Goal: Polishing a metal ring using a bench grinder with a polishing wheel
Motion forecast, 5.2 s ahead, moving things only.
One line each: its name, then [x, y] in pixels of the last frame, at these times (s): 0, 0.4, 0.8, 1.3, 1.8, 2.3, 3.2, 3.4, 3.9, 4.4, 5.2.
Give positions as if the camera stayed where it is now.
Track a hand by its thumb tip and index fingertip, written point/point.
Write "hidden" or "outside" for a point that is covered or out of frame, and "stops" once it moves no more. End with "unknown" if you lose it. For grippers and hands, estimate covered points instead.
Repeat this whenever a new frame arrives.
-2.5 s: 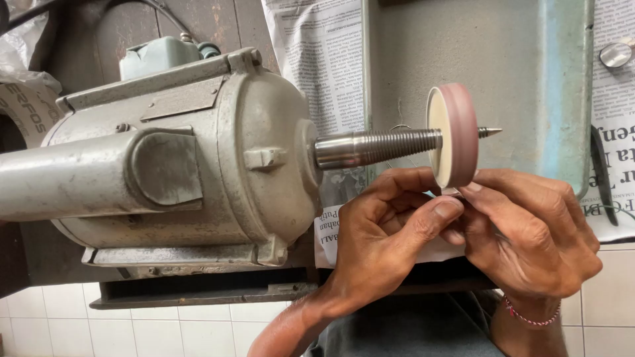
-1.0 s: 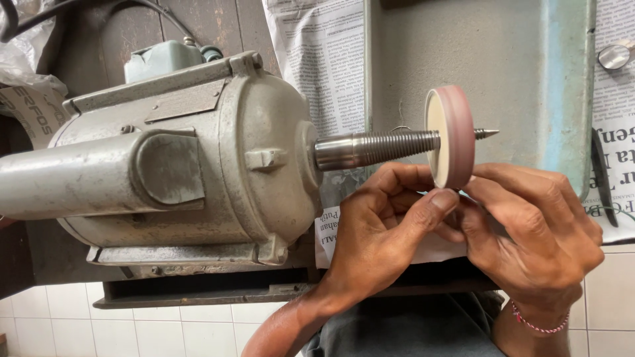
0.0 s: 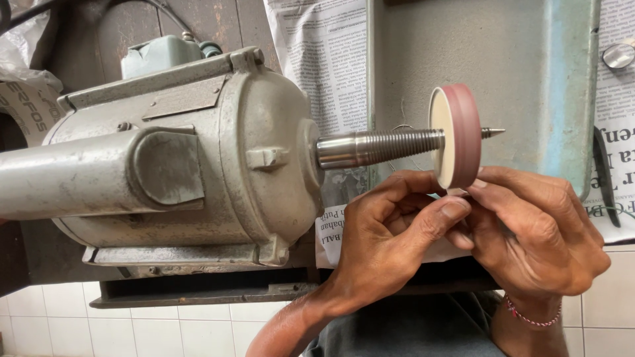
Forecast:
right hand: [465, 188]/[480, 190] [467, 181]/[482, 188] [473, 180]/[481, 181] [487, 190]/[482, 193] [485, 190]/[486, 190] [472, 187]/[483, 182] [484, 192]/[478, 192] [489, 203]/[489, 196] [492, 197]/[487, 190] [479, 189]/[482, 183] [484, 197]/[480, 191]

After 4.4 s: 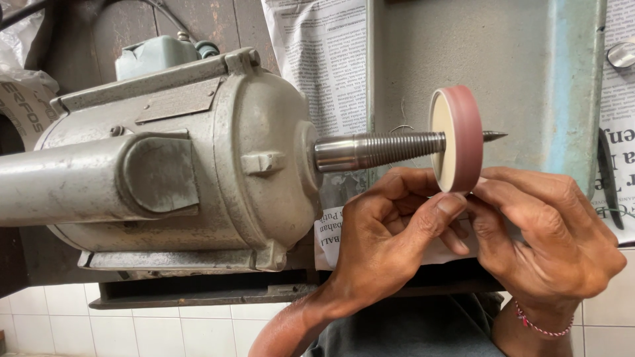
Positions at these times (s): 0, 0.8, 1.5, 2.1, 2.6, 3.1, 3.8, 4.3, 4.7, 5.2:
left hand: [459, 202]/[455, 191] [466, 218]/[446, 191] [458, 207]/[453, 190] [458, 200]/[453, 183] [457, 202]/[451, 178] [455, 208]/[452, 189] [449, 199]/[456, 180] [451, 202]/[451, 186] [455, 207]/[457, 192] [449, 202]/[458, 190]
right hand: [481, 191]/[484, 185] [486, 200]/[482, 194] [487, 203]/[485, 190] [474, 188]/[481, 182] [481, 178]/[480, 183] [481, 200]/[483, 190] [462, 182]/[482, 185] [472, 191]/[486, 187] [482, 201]/[487, 190] [473, 192]/[486, 187]

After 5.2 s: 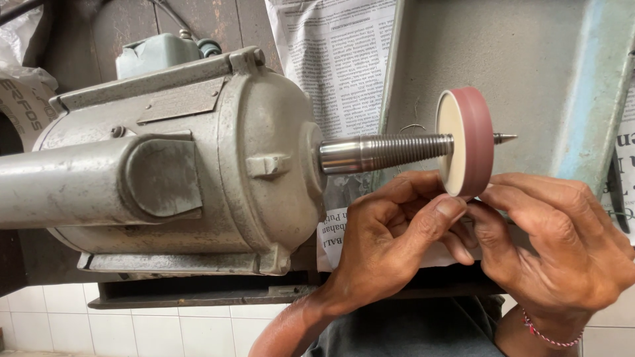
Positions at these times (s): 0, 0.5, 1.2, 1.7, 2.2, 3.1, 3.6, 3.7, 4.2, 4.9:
silver metal ring: [466, 199] [462, 200] [468, 200] [461, 200] [466, 205] [489, 297] [487, 296] [483, 292] [466, 269] [467, 237]
left hand: [455, 205]/[463, 193] [448, 199]/[458, 186] [454, 204]/[461, 192] [446, 197]/[457, 185] [455, 219]/[452, 206] [499, 321]/[489, 288] [495, 312]/[486, 291] [491, 306]/[480, 288] [471, 288]/[460, 251] [471, 258]/[464, 225]
right hand: [479, 195]/[492, 190] [472, 185]/[483, 183] [484, 209]/[491, 195] [473, 194]/[487, 192] [484, 226]/[494, 208] [490, 305]/[502, 294] [486, 297]/[497, 292] [488, 289]/[493, 285] [473, 277]/[476, 275] [489, 260]/[484, 244]

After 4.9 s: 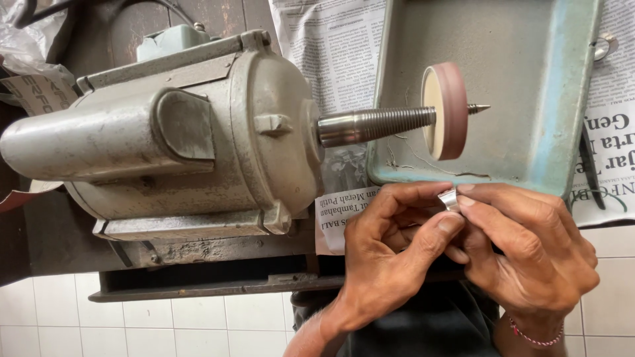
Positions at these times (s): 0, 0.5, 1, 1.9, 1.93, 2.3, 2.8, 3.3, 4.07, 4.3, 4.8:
silver metal ring: [449, 200] [441, 172] [441, 169] [446, 167] [446, 167] [446, 166] [448, 211] [442, 223] [436, 221] [431, 217] [415, 210]
left hand: [454, 219]/[448, 192] [446, 189]/[437, 175] [440, 185]/[433, 169] [437, 175]/[430, 165] [437, 174]/[431, 164] [438, 172]/[432, 164] [460, 238]/[444, 196] [449, 240]/[438, 209] [444, 241]/[430, 209] [436, 236]/[427, 208] [422, 231]/[411, 200]
right hand: [469, 216]/[465, 204] [462, 181]/[462, 173] [466, 173]/[463, 168] [463, 157]/[462, 164] [463, 158]/[462, 164] [466, 157]/[463, 162] [455, 218]/[459, 215] [459, 231]/[464, 226] [446, 223]/[451, 224] [450, 218]/[448, 217] [444, 212]/[448, 212]

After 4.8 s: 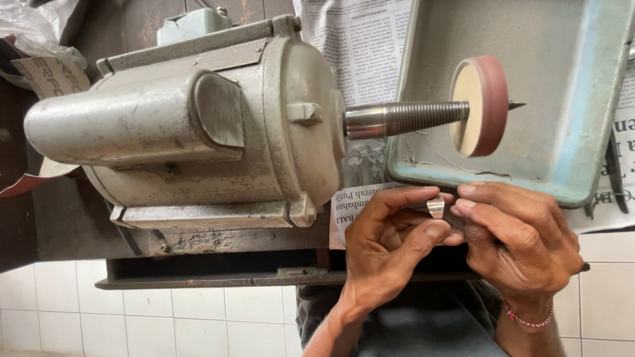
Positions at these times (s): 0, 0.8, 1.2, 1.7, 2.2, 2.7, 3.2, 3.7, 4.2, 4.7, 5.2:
silver metal ring: [436, 207] [445, 226] [447, 232] [449, 233] [462, 223] [467, 195] [456, 168] [454, 162] [452, 156] [450, 152] [451, 151]
left hand: [443, 229]/[432, 196] [434, 240]/[426, 210] [440, 246]/[422, 219] [442, 250]/[422, 224] [451, 236]/[441, 209] [460, 206]/[454, 184] [450, 173]/[446, 159] [447, 168]/[443, 152] [443, 165]/[437, 149] [444, 160]/[439, 145] [443, 159]/[436, 144]
right hand: [468, 210]/[472, 209] [458, 243]/[461, 223] [471, 247]/[463, 220] [472, 241]/[462, 217] [484, 231]/[484, 211] [492, 199]/[495, 186] [478, 173]/[484, 164] [476, 165]/[478, 161] [473, 164]/[479, 162] [473, 158]/[479, 158] [473, 157]/[479, 157]

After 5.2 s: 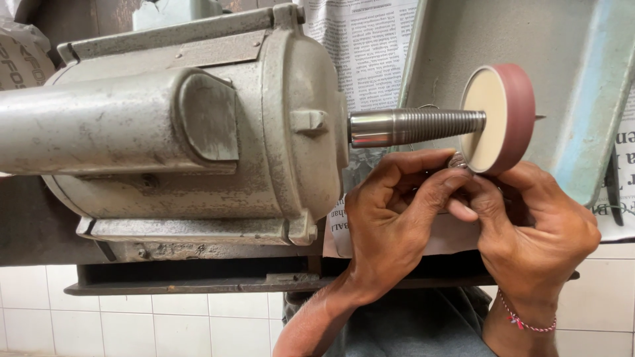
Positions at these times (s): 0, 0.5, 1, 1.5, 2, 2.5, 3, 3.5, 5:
silver metal ring: [459, 163] [458, 161] [459, 179] [462, 170] [463, 171] [463, 168] [460, 164] [458, 207] [455, 220]
left hand: [455, 173]/[446, 157] [453, 171]/[448, 154] [454, 192]/[447, 174] [457, 181]/[449, 161] [458, 180]/[450, 160] [456, 178]/[449, 159] [456, 173]/[448, 156] [450, 220]/[446, 198] [466, 244]/[457, 198]
right hand: [480, 169]/[486, 168] [480, 166]/[487, 167] [474, 177]/[479, 177] [480, 175]/[489, 173] [480, 175]/[492, 172] [478, 174]/[492, 169] [478, 169]/[488, 168] [473, 206]/[478, 196] [468, 237]/[474, 224]

